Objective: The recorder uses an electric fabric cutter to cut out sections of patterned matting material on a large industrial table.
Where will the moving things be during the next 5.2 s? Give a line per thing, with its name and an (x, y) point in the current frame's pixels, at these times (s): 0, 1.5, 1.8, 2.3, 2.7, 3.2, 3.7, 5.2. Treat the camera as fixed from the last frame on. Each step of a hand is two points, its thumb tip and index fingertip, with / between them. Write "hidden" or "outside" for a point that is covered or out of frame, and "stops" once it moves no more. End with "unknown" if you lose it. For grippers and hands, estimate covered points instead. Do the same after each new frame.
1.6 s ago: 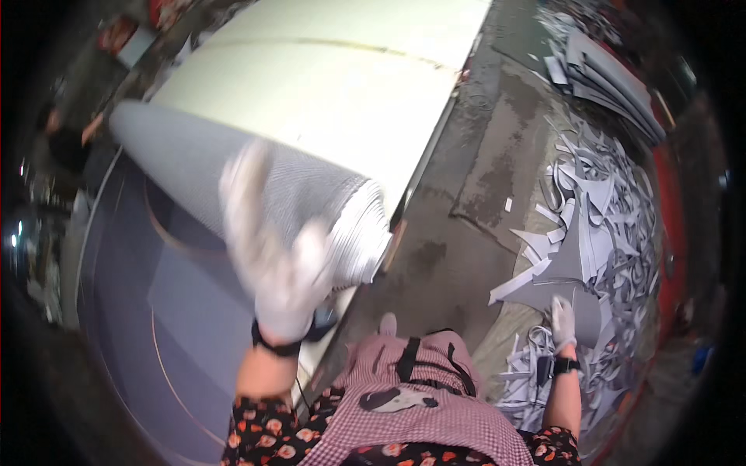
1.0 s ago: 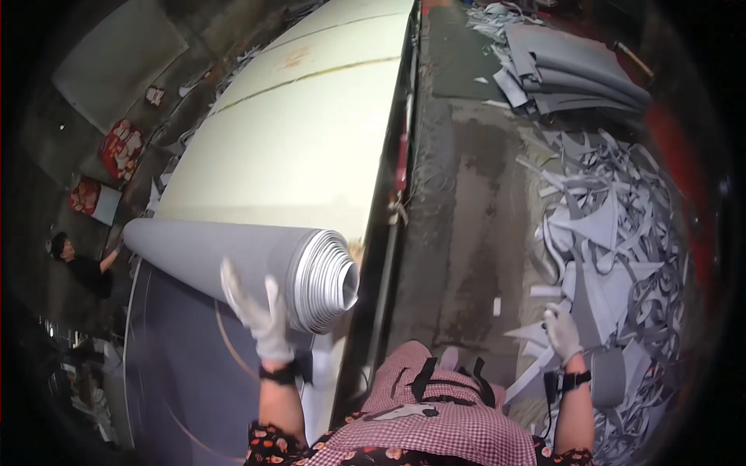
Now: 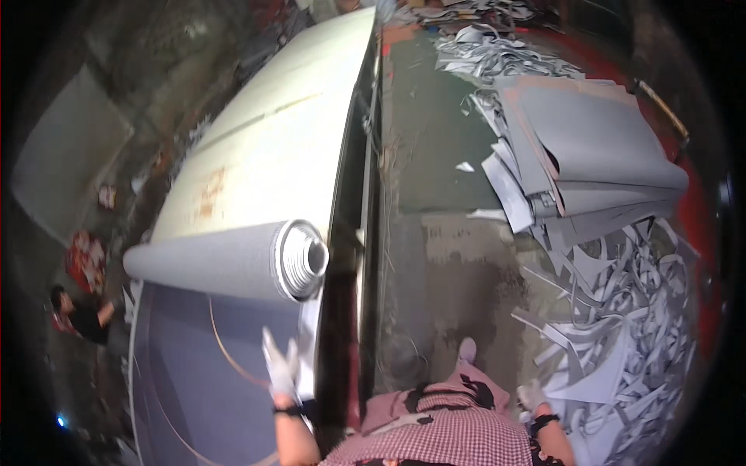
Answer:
left hand: (293, 342)/(264, 329) (329, 168)/(315, 181) (342, 121)/(333, 132) (361, 75)/(350, 83) (358, 90)/(353, 96) (362, 60)/(354, 63) (362, 51)/(358, 54) (372, 34)/(370, 38)
right hand: (519, 388)/(527, 383) (453, 95)/(455, 100) (447, 71)/(450, 74) (426, 52)/(432, 54) (444, 60)/(449, 64) (429, 43)/(432, 46) (428, 49)/(432, 50) (413, 20)/(415, 21)

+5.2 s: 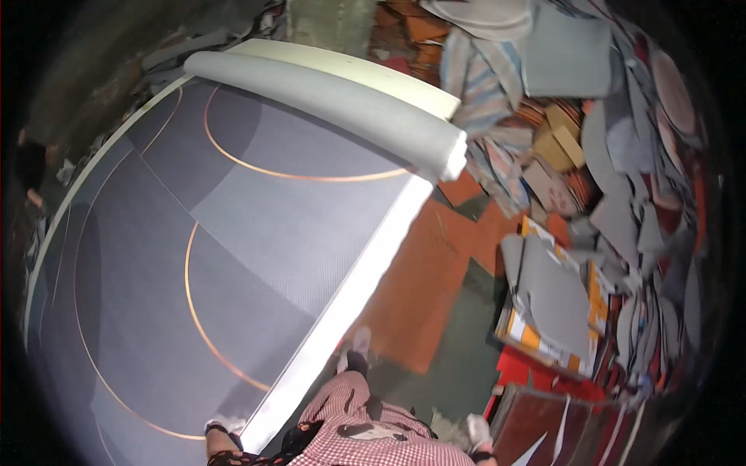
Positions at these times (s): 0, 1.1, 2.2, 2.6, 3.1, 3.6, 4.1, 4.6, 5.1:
roll of grey patterned matting: (332, 103) (361, 93) (383, 69) (366, 51) stops
yellow electric fabric cutter: hidden hidden hidden hidden hidden hidden hidden (318, 446) (330, 388)
left hand: (250, 424)/(237, 424) (445, 140)/(433, 127) (455, 105)/(441, 98) (486, 129)/(479, 133) (522, 214)/(513, 223) (644, 186)/(652, 200) (572, 306)/(569, 320) (396, 419)/(373, 429) (235, 363)/(213, 373)
right hand: (464, 423)/(464, 427) (501, 226)/(501, 233) (481, 95)/(474, 92) (542, 56)/(535, 54) (537, 86)/(543, 85) (374, 50)/(361, 55) (377, 269)/(365, 274) (327, 238)/(325, 238) (366, 317)/(365, 312)

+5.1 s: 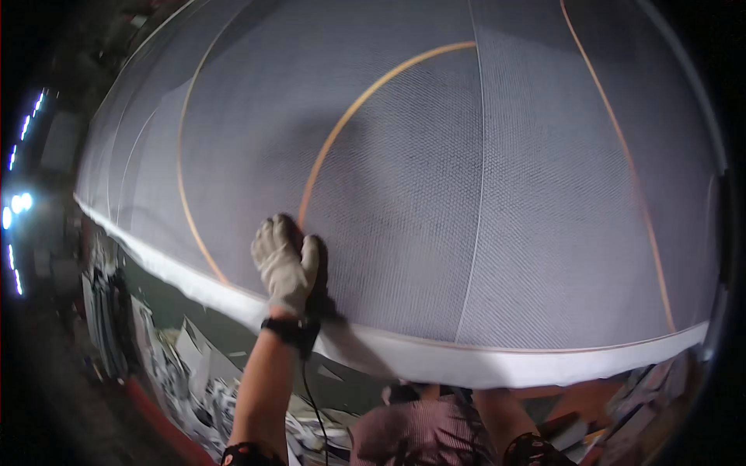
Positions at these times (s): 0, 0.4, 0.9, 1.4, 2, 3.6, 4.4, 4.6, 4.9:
yellow electric fabric cutter: (295, 464) (367, 452) (449, 423) hidden hidden hidden hidden hidden hidden
left hand: (299, 243)/(268, 218) (293, 252)/(265, 224) (300, 234)/(271, 212) (532, 272)/(510, 222) (534, 289)/(523, 228) unknown
right hand: (455, 336)/(462, 330) (451, 319)/(457, 319) (450, 386)/(435, 378) outside unknown

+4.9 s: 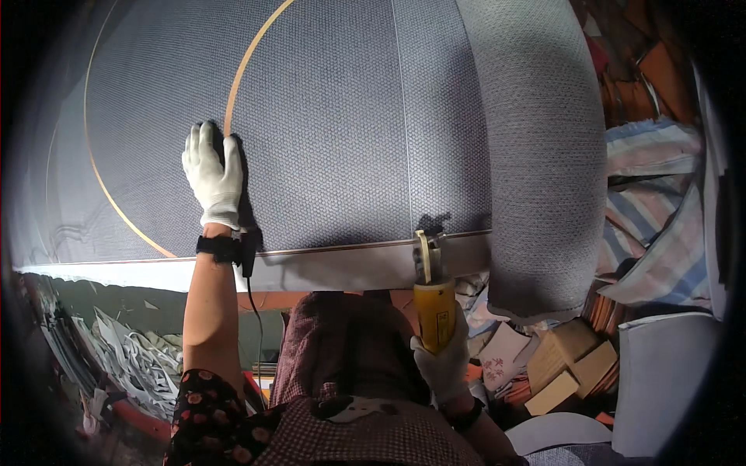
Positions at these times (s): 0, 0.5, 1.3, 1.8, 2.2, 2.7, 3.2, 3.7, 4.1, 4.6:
yellow electric fabric cutter: (434, 301) (436, 264) (436, 140) (452, 105) (452, 96) (426, 102) (419, 87) (420, 62) (406, 28) (401, 7)
black power cord with green tape: (339, 308) (339, 308) hidden hidden hidden hidden (390, 293) (307, 254) (254, 168) (267, 139)
left hand: (233, 138)/(209, 121) (238, 143)/(218, 126) (251, 145)/(230, 129) (348, 198)/(333, 171) (427, 216)/(425, 187) (410, 277)/(424, 255) (407, 320)/(438, 293) (215, 309)/(221, 305) (147, 138)/(151, 135) (194, 103)/(179, 101)
right hand: (418, 339)/(456, 302) (415, 306)/(455, 272) (412, 188)/(455, 156) (433, 138)/(454, 110) (433, 134)/(451, 109) (407, 141)/(441, 115) (397, 129)/(434, 104) (392, 99)/(427, 76) (391, 64)/(428, 43) (388, 40)/(425, 20)

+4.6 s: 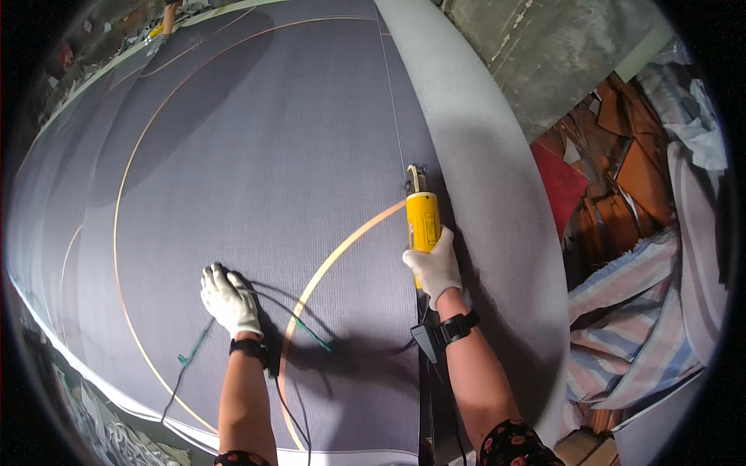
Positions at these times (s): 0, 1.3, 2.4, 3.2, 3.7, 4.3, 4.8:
yellow electric fabric cutter: (422, 218) (404, 93) (476, 243) (551, 291) (544, 382) (486, 399) (465, 390)
black power cord with green tape: (297, 323) (303, 221) (310, 278) (408, 442) (436, 423) (469, 406) (469, 406)
white mat edge strip: hidden hidden (100, 362) (100, 362) (100, 362) (345, 400) (357, 404)
left hand: (230, 274)/(213, 266) (231, 274)/(214, 261) (271, 223)/(253, 217) outside (388, 447)/(388, 438) (390, 416)/(406, 415) (398, 416)/(412, 418)
right hand: (411, 256)/(440, 228) (390, 112)/(407, 106) (498, 278)/(485, 263) (577, 315)/(536, 311) (550, 420)/(529, 377) (522, 419)/(499, 379) (504, 413)/(483, 367)

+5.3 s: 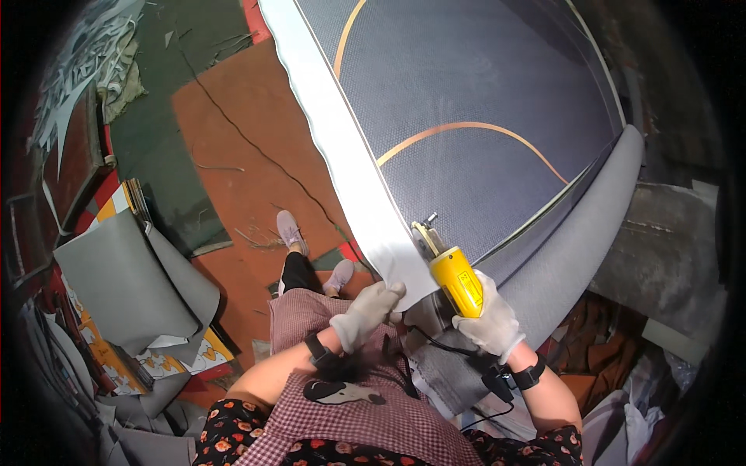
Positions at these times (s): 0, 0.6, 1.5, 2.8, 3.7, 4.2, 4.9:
yellow electric fabric cutter: (452, 275) (405, 195) (355, 84) outside outside outside outside
white mat edge strip: (379, 239) (339, 207) (312, 91) (165, 72) (211, 9) outside outside
left hand: (401, 284)/(403, 300) (285, 314)/(301, 282) (289, 113)/(292, 102) unknown
right hand: (457, 319)/(476, 272) (406, 239)/(431, 195) (347, 117)/(378, 85) outside outside outside outside

